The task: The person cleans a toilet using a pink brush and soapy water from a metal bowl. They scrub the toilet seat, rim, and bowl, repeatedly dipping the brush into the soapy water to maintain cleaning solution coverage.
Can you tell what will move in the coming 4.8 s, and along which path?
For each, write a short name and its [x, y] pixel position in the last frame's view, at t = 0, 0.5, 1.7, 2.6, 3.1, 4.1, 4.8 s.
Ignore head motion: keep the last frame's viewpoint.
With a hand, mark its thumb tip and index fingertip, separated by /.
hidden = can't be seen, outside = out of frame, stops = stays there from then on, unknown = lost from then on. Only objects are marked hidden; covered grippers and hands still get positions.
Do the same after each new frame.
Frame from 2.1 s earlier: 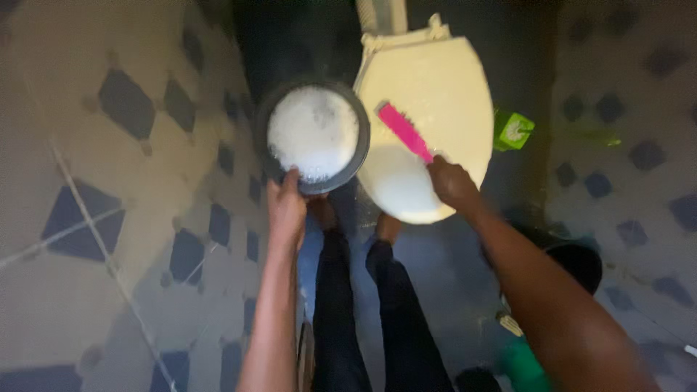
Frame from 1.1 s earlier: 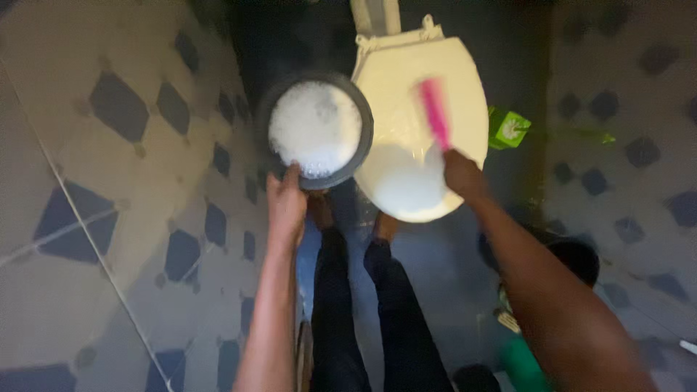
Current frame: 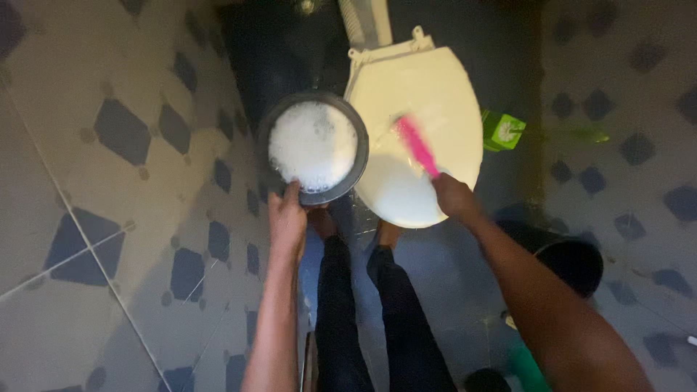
pink scrub brush: [417, 147] [428, 184] [435, 179] [423, 167] [400, 159] [409, 94] [416, 99]
gray bowl of soapy water: [314, 147] [324, 151] [308, 156] [326, 158] [321, 159] [316, 156] [317, 143]
left hand: [293, 181]/[290, 183] [306, 180]/[304, 169] [295, 189]/[295, 184] [309, 189]/[305, 180] [309, 191]/[300, 182] [303, 185]/[315, 189] [305, 173]/[292, 168]
right hand: [435, 186]/[437, 185] [438, 213]/[431, 219] [457, 208]/[458, 217] [439, 202]/[438, 200] [427, 188]/[433, 190] [425, 137]/[421, 132] [433, 139]/[432, 136]

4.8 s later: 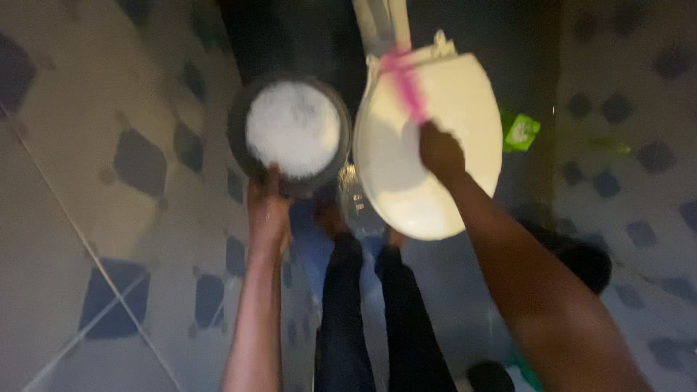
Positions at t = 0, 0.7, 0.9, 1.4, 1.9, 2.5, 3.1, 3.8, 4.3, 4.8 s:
pink scrub brush: [407, 87] [410, 96] [430, 101] [459, 100] [424, 123] [396, 136] [407, 160] [423, 152] [399, 154] [421, 143]
gray bowl of soapy water: [291, 135] [287, 128] [290, 130] [296, 120] [294, 127] [291, 121] [295, 113] [298, 116] [292, 113] [294, 96]
left hand: [275, 169]/[264, 161] [269, 160]/[271, 147] [270, 158]/[271, 149] [274, 151]/[286, 154] [274, 157]/[277, 149] [271, 152]/[277, 148] [273, 140]/[276, 143] [276, 147]/[277, 139] [270, 145]/[273, 142] [270, 131]/[281, 128]
right hand: [424, 132]/[424, 128] [441, 140]/[441, 139] [458, 145]/[457, 145] [447, 154]/[448, 155] [443, 163]/[445, 161] [431, 161]/[428, 162] [430, 193]/[429, 187] [419, 197]/[419, 192] [406, 193]/[405, 195] [421, 176]/[420, 187]

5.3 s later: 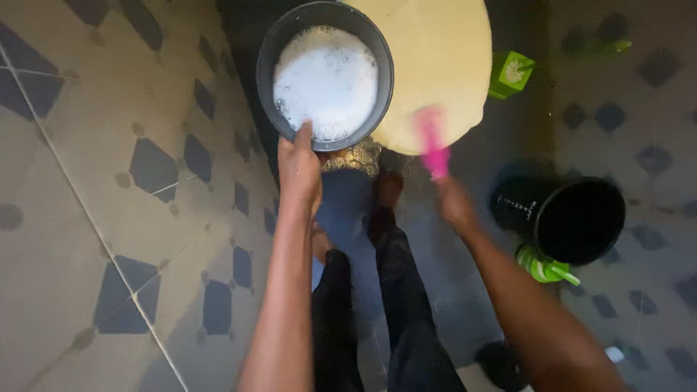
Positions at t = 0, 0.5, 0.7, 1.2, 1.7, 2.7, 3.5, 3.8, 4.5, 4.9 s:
pink scrub brush: [433, 144] [461, 143] [473, 139] [469, 133] [407, 164] [402, 126] [401, 96] [440, 72] outside outside
gray bowl of soapy water: [325, 76] [309, 92] [303, 88] [297, 86] [304, 84] [297, 90] [288, 83] [287, 90] [279, 90] [280, 87]
left hand: [305, 122]/[309, 110] [295, 136]/[295, 121] [288, 134]/[292, 131] [283, 129]/[290, 118] [288, 129]/[289, 120] [284, 132]/[304, 135] [275, 133]/[276, 126] [277, 129]/[291, 124] [271, 132]/[288, 123] [269, 134]/[282, 127]
right hand: [437, 184]/[435, 184] [456, 179]/[455, 184] [460, 183]/[458, 186] [459, 174]/[456, 180] [424, 197]/[423, 200] [429, 152]/[431, 150] [443, 116]/[452, 123] [443, 127]/[447, 135] [434, 39]/[442, 43] [454, 37]/[459, 34]

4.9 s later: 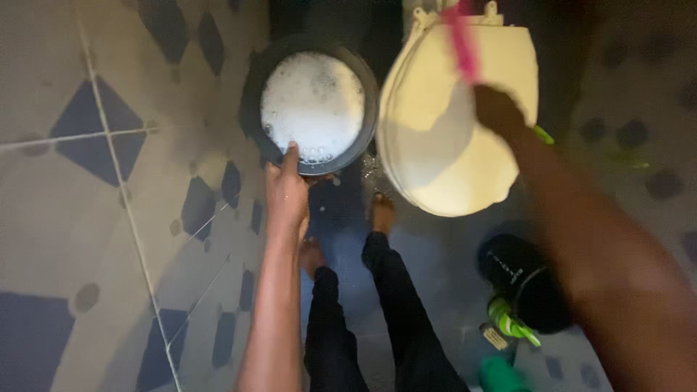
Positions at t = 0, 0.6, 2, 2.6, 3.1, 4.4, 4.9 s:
pink scrub brush: [462, 46] [483, 72] [548, 122] [614, 87] outside [419, 67] [352, 61]
gray bowl of soapy water: [311, 106] [324, 109] [321, 131] [323, 127] [323, 105] [333, 77] [335, 69]
cream toilet lid: [463, 118] [463, 118] [468, 70] [495, 36] outside outside outside
left hand: [291, 146]/[303, 142] [302, 147]/[295, 152] [310, 171]/[313, 177] [310, 160]/[309, 161] [306, 134]/[314, 131] [299, 103]/[307, 98] [295, 94]/[285, 65]
right hand: [472, 94]/[476, 93] [484, 131]/[488, 127] [515, 169]/[509, 174] [563, 132]/[554, 136] [602, 56]/[587, 74] [435, 132]/[450, 114] [390, 125]/[404, 97]

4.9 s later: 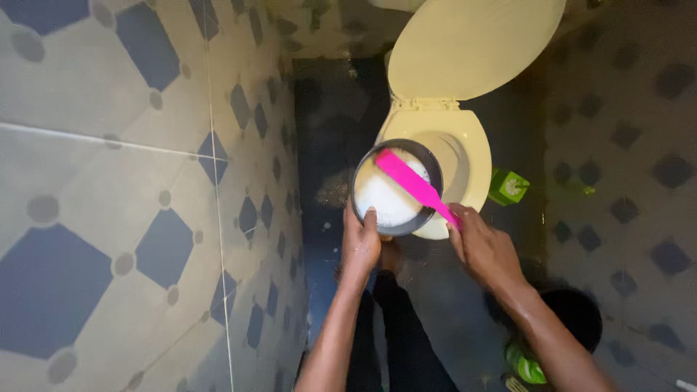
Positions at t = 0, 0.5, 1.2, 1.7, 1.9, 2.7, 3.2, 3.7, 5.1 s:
pink scrub brush: [414, 186] [399, 187] [414, 173] [423, 174] [458, 171] [435, 177] [438, 171] [428, 157] [407, 138]
gray bowl of soapy water: [395, 187] [391, 172] [400, 159] [382, 147] [369, 153] [357, 148] [349, 155] [347, 151] [339, 134]
left hand: [370, 207]/[357, 186] [363, 197]/[351, 177] [375, 191]/[373, 178] [362, 175]/[364, 169] [355, 181]/[363, 181] [346, 177]/[343, 171] [340, 182]/[340, 179] [337, 180]/[341, 182] [329, 161]/[333, 158]
right hand: [448, 226]/[453, 206] [435, 224]/[433, 208] [456, 221]/[454, 205] [452, 221]/[446, 204] [463, 219]/[458, 208] [441, 205]/[439, 205] [439, 202]/[439, 196] [425, 187]/[428, 190] [431, 154]/[435, 153]

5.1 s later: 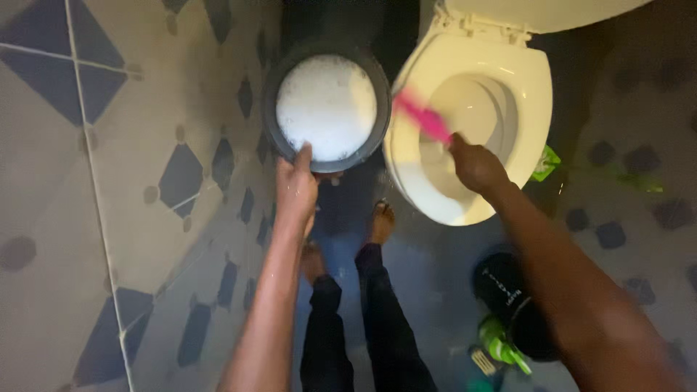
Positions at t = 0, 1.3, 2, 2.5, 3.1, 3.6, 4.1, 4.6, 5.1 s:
pink scrub brush: [423, 117] [472, 71] [442, 78] [482, 77] [484, 77] [428, 111] [511, 97] [453, 76] [480, 69]
gray bowl of soapy water: [327, 107] [331, 117] [330, 109] [341, 106] [350, 111] [349, 106] [350, 103] [343, 115] [348, 105]
left hand: [307, 143]/[315, 137] [313, 150]/[326, 158] [310, 145]/[317, 141] [317, 140]/[320, 143] [330, 144]/[337, 144] [330, 141]/[334, 136] [328, 140]/[326, 130] [322, 151]/[327, 148] [326, 141]/[329, 139]
right hand: [449, 144]/[455, 142] [460, 127]/[461, 126] [459, 127]/[458, 125] [457, 137]/[457, 132] [456, 136]/[455, 132] [456, 152]/[458, 139] [457, 152]/[463, 133] [454, 136]/[458, 125] [450, 134]/[453, 130]

